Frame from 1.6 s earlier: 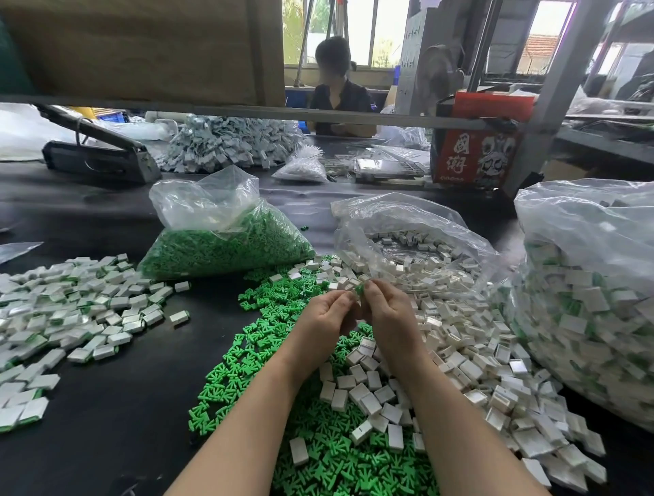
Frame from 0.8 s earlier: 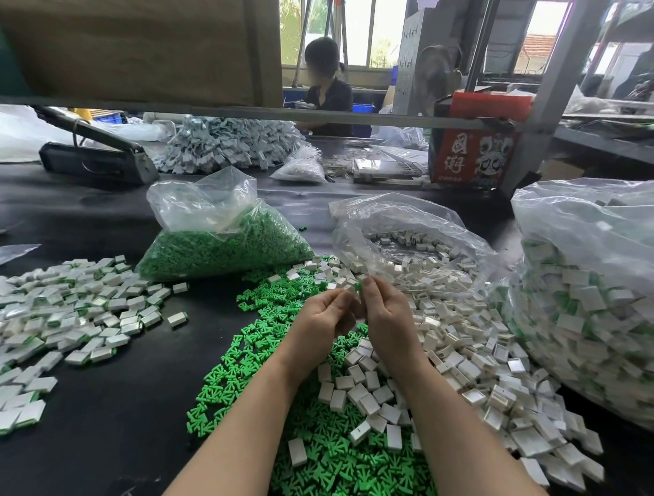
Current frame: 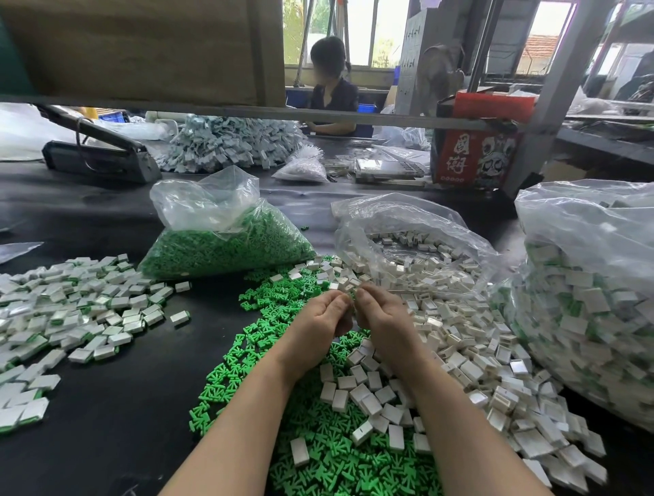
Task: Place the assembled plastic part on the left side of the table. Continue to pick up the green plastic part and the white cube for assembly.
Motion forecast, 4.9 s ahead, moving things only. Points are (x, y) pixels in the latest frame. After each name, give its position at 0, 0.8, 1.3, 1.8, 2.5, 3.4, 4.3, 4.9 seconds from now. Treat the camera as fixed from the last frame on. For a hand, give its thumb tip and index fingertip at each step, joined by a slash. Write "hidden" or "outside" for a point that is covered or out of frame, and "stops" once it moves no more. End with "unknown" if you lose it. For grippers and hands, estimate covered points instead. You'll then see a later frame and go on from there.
green plastic clip: (354, 295) hidden hidden (351, 301) (351, 308) hidden hidden hidden
left hand: (347, 297)/(360, 310) (350, 301)/(363, 315) (349, 304)/(358, 322) (346, 300)/(360, 313) (348, 306)/(357, 323) (346, 310)/(349, 324) (314, 285)/(311, 305) (315, 285)/(316, 306)
right hand: (357, 294)/(347, 308) (351, 301)/(344, 325) (351, 306)/(352, 332) (355, 295)/(351, 321) (352, 300)/(357, 328) (347, 306)/(354, 333) (362, 291)/(360, 320) (350, 294)/(341, 315)

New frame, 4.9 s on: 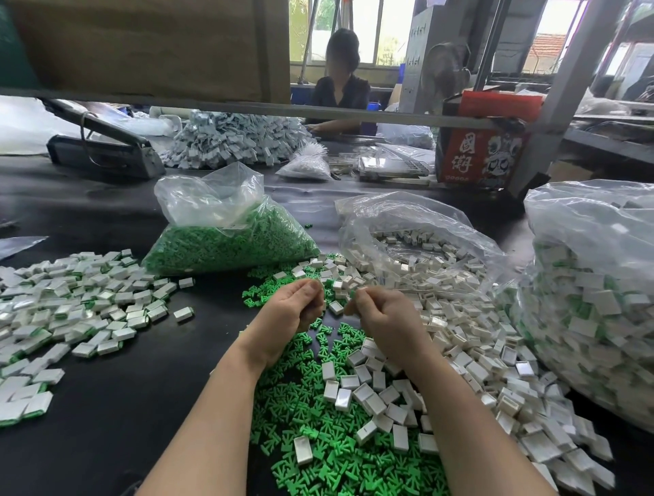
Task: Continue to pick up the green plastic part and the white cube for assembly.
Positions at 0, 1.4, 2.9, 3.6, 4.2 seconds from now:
left hand: (320, 283)/(321, 304) (346, 317)/(343, 345) (337, 313)/(337, 312) (342, 283)/(344, 272) (341, 278)/(342, 269)
right hand: (355, 292)/(345, 313) (335, 342)/(330, 320) (357, 320)/(362, 319) (362, 283)/(362, 272) (363, 281)/(363, 273)

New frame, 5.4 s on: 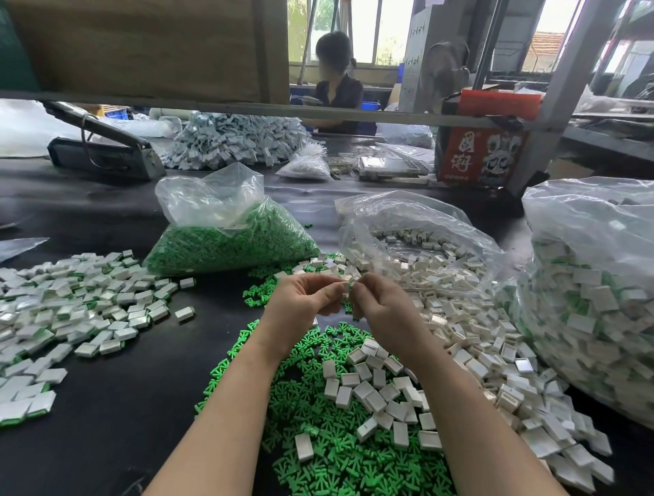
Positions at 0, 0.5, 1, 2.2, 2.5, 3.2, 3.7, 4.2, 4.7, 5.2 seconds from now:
left hand: (345, 286)/(351, 287) (345, 291)/(350, 309) (345, 296)/(348, 314) (357, 298)/(372, 304) (355, 297)/(370, 306) (353, 297)/(359, 317) (354, 296)/(372, 305) (349, 290)/(353, 312) (345, 289)/(344, 311) (346, 296)/(352, 313)
right hand: (353, 285)/(349, 301) (351, 287)/(352, 308) (352, 292)/(352, 313) (355, 290)/(348, 324) (355, 289)/(349, 324) (363, 284)/(357, 317) (359, 290)/(357, 327) (373, 278)/(356, 296) (362, 288)/(357, 284) (355, 296)/(350, 295)

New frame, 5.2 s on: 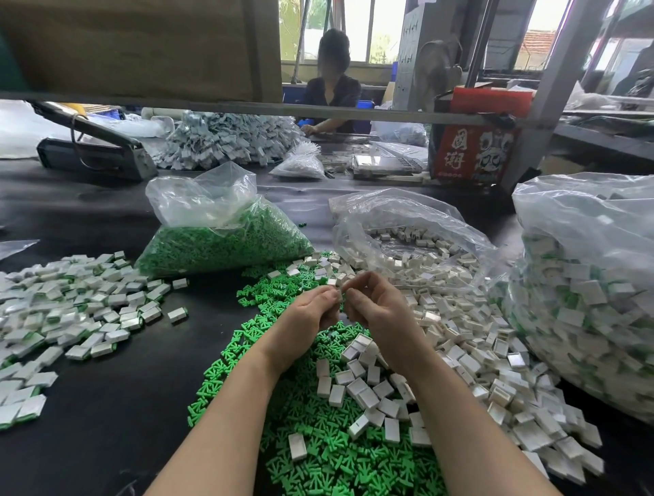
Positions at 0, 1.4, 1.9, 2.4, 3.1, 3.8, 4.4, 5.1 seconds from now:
white plastic housing: (338, 291) hidden hidden (346, 278) (346, 284) hidden hidden hidden
left hand: (340, 294)/(346, 310) (347, 291)/(359, 301) (348, 293)/(363, 302) (348, 283)/(363, 270) (345, 285)/(357, 284) (345, 289)/(359, 287) (350, 288)/(364, 284) (350, 290)/(366, 288)
right hand: (349, 293)/(344, 292) (350, 293)/(338, 318) (349, 294)/(340, 319) (356, 271)/(329, 297) (354, 270)/(325, 277) (344, 283)/(323, 288) (344, 283)/(326, 288) (348, 281)/(327, 292)

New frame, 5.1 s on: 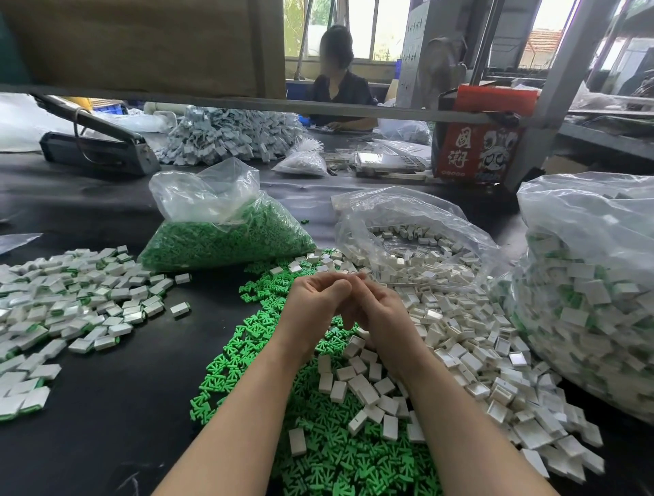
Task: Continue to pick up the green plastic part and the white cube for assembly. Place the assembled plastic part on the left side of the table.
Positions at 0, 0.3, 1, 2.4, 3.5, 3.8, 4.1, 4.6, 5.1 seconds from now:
white plastic housing: hidden (338, 274) hidden (173, 302) stops
white plastic housing: hidden hidden hidden (316, 271) (337, 272) (339, 274) (342, 281) (342, 288) (342, 291)
green plastic clip: hidden hidden hidden (341, 287) (349, 270) (347, 271) (349, 280) hidden hidden
left hand: (352, 288)/(368, 286) (339, 282)/(345, 278) (187, 298)/(181, 295) (327, 280)/(322, 269) (343, 279)/(336, 270) (343, 281)/(337, 275) (346, 286)/(340, 282) (341, 295)/(341, 314) (342, 296)/(343, 315)
right hand: (350, 279)/(329, 289) (373, 263)/(344, 295) (353, 286)/(353, 303) (343, 291)/(351, 287) (350, 278)/(354, 269) (350, 278)/(350, 270) (351, 278)/(345, 292) (346, 283)/(349, 304) (347, 287)/(349, 309)

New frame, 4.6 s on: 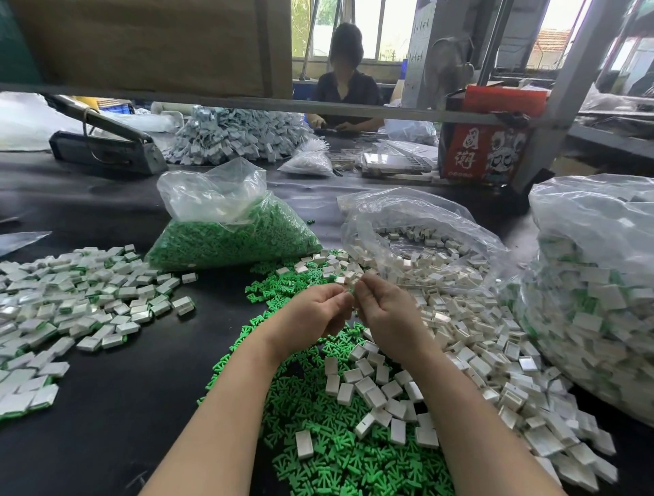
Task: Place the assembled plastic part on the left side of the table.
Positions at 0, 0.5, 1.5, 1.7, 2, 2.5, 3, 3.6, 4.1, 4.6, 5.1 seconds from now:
left hand: (348, 296)/(348, 315) (349, 297)/(350, 317) (350, 303)/(356, 321) (350, 306)/(349, 324) (350, 308)/(350, 326) (341, 292)/(341, 306) (342, 296)/(347, 309) (345, 294)/(356, 304) (350, 302)/(353, 318) (348, 296)/(356, 316) (350, 301)/(351, 318)
right hand: (353, 285)/(356, 305) (355, 288)/(356, 310) (350, 295)/(356, 320) (348, 299)/(359, 323) (348, 301)/(359, 325) (362, 287)/(360, 302) (356, 291)/(353, 306) (355, 291)/(360, 310) (357, 293)/(359, 319) (358, 289)/(357, 314) (356, 297)/(357, 316)

